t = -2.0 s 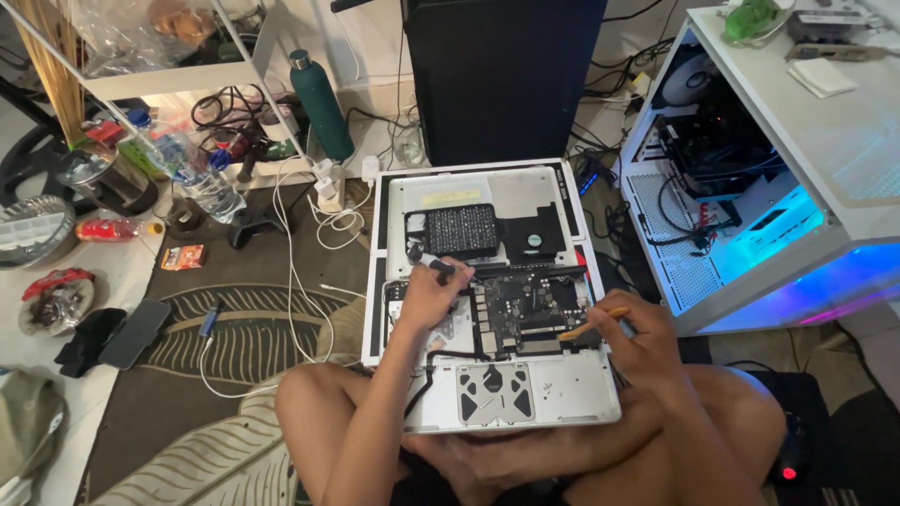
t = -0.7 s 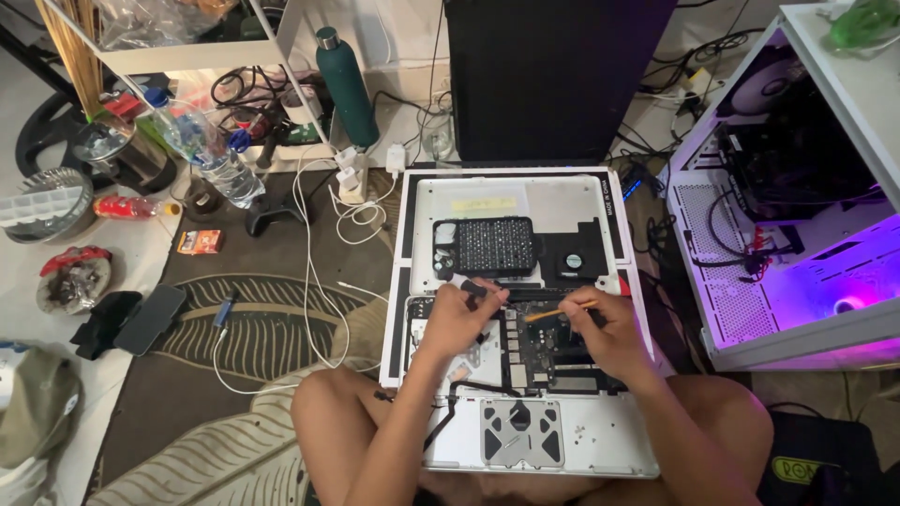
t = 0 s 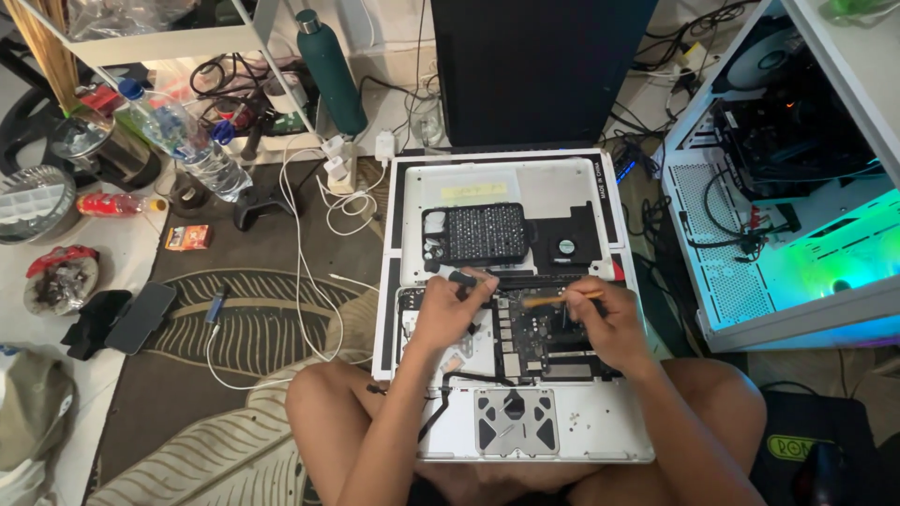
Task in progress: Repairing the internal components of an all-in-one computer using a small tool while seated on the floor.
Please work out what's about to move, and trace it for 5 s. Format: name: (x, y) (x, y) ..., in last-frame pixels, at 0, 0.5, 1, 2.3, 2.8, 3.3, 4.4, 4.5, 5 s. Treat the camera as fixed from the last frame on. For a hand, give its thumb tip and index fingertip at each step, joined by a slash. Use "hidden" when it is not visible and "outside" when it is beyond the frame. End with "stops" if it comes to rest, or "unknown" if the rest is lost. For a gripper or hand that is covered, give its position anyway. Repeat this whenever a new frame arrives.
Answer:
left hand: (497, 280)/(486, 309) (497, 274)/(488, 296) (493, 275)/(490, 283) stops

